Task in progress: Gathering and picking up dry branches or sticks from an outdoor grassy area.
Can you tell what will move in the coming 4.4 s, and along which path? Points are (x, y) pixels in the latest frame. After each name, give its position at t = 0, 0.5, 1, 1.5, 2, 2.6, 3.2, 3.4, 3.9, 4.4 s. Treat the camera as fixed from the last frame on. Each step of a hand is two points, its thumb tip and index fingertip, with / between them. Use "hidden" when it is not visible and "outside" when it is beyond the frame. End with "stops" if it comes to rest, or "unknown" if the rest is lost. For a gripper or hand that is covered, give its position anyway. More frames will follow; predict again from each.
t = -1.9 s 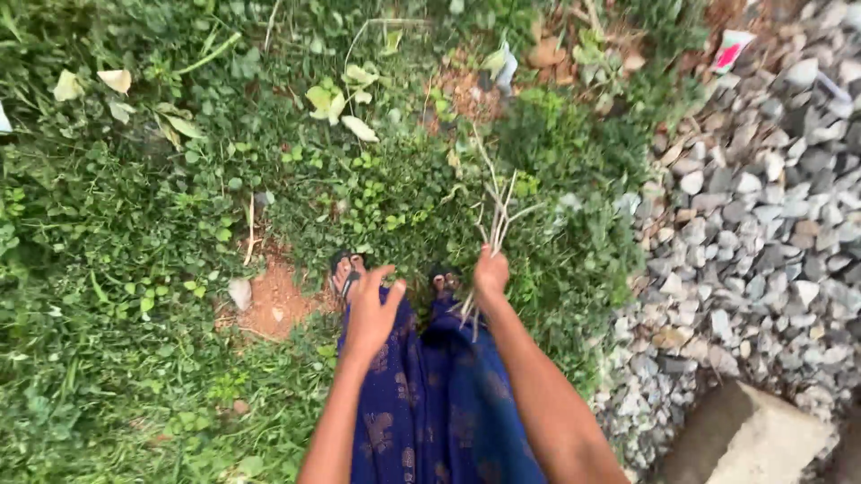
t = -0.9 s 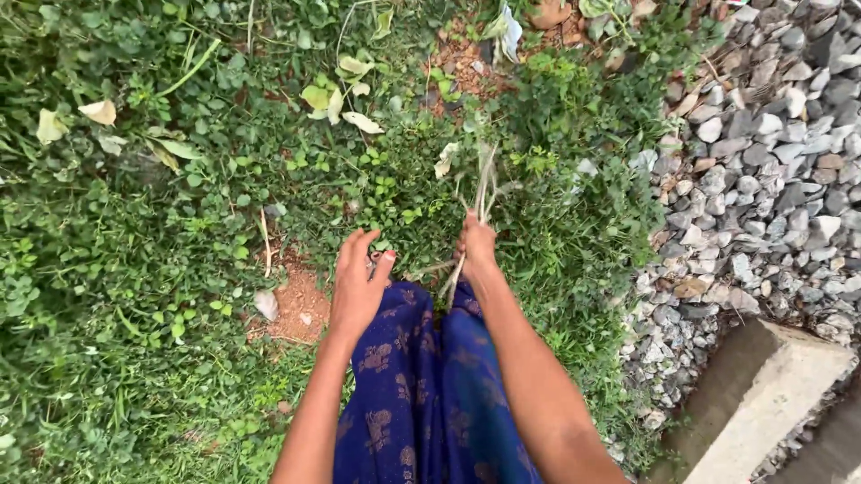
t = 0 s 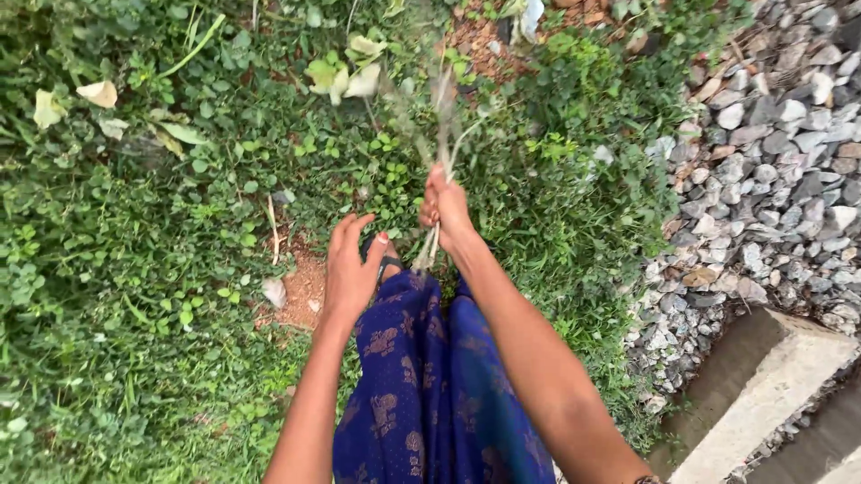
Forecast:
bundle of dry sticks: (445, 155) (411, 78) (403, 111) (406, 161) (490, 11) outside outside (457, 16) outside (468, 76)
left hand: (381, 237)/(368, 217) (352, 242)/(341, 222) (332, 259)/(322, 243) (341, 249)/(329, 234) (398, 193)/(381, 181) (427, 186)/(409, 176) (430, 163)/(408, 153) (431, 170)/(409, 160) (431, 179)/(410, 170) (437, 171)/(416, 163)
right hand: (439, 177)/(433, 183) (399, 89)/(393, 114) (400, 127)/(403, 143) (422, 174)/(423, 180) (471, 65)/(470, 92) outside/(490, 14) outside/(499, 27) (465, 52)/(468, 75) (499, 38)/(492, 61) (466, 94)/(469, 112)

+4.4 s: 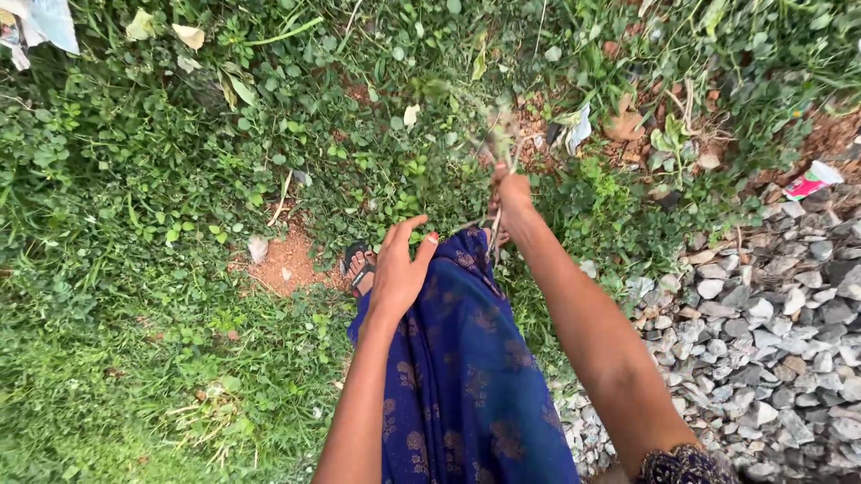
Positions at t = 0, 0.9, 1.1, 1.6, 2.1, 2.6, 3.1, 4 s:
bundle of dry sticks: (504, 155) (526, 123) (451, 161) (494, 141) (564, 133) (491, 154) (509, 175) (564, 172)
left hand: (433, 235)/(421, 216) (432, 226)/(421, 207) (436, 225)/(424, 206) (440, 220)/(429, 203) (442, 225)/(430, 208) (454, 216)/(443, 196) (462, 230)/(450, 209) (479, 237)/(465, 214)
right hand: (497, 168)/(492, 184) (505, 146)/(498, 170) (453, 174)/(455, 196) (489, 158)/(483, 180) (542, 144)/(526, 156) (494, 169)/(492, 187) (512, 188)/(505, 212) (558, 177)/(547, 187)

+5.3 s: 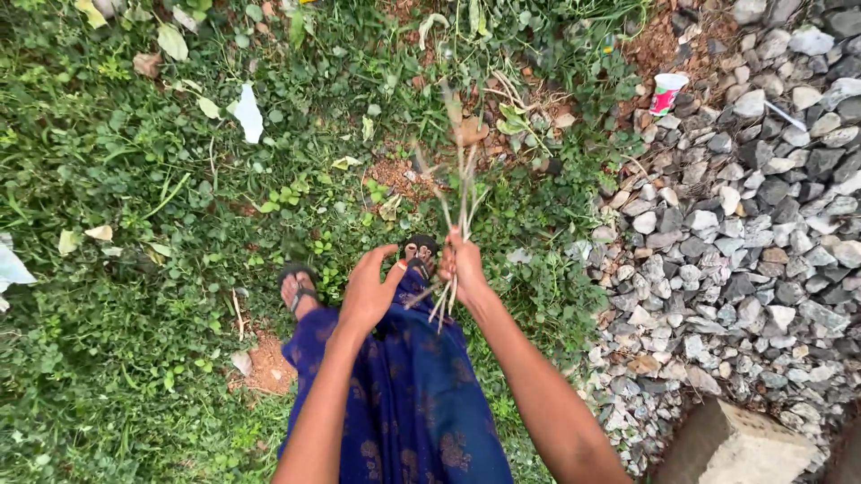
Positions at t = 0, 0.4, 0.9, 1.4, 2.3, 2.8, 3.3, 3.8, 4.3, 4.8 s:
bundle of dry sticks: (460, 215) (440, 225) (428, 263) (325, 132) (379, 221) (355, 193) (330, 179) (294, 163) (348, 192) (314, 150)
left hand: (401, 263)/(391, 246) (396, 264)/(388, 248) (299, 249)/(296, 233) (200, 228)/(202, 213) (181, 225)/(185, 213) (175, 224)/(179, 213) (166, 228)/(151, 209) (94, 158)/(4, 117) (107, 176)/(28, 134) (102, 187)/(34, 145)
right hand: (457, 228)/(447, 240) (432, 237)/(427, 251) (409, 265)/(402, 275) (296, 151)/(294, 160) (359, 223)/(349, 227) (332, 208)/(331, 208) (320, 203)/(317, 216) (296, 191)/(302, 206) (347, 206)/(337, 208) (287, 170)/(281, 171)

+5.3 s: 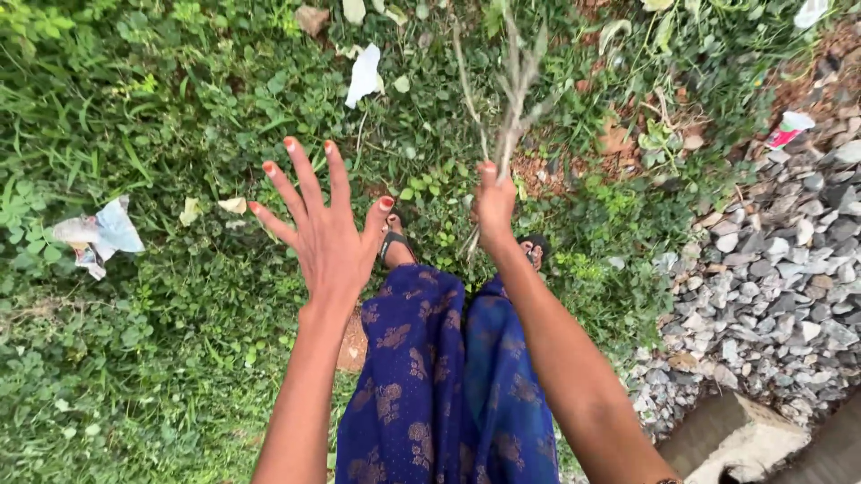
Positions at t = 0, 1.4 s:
bundle of dry sticks: (507, 141) (553, 177)
left hand: (389, 196)/(328, 141) (431, 225)/(395, 173)
right hand: (485, 163)/(474, 168) (547, 190)/(536, 183)

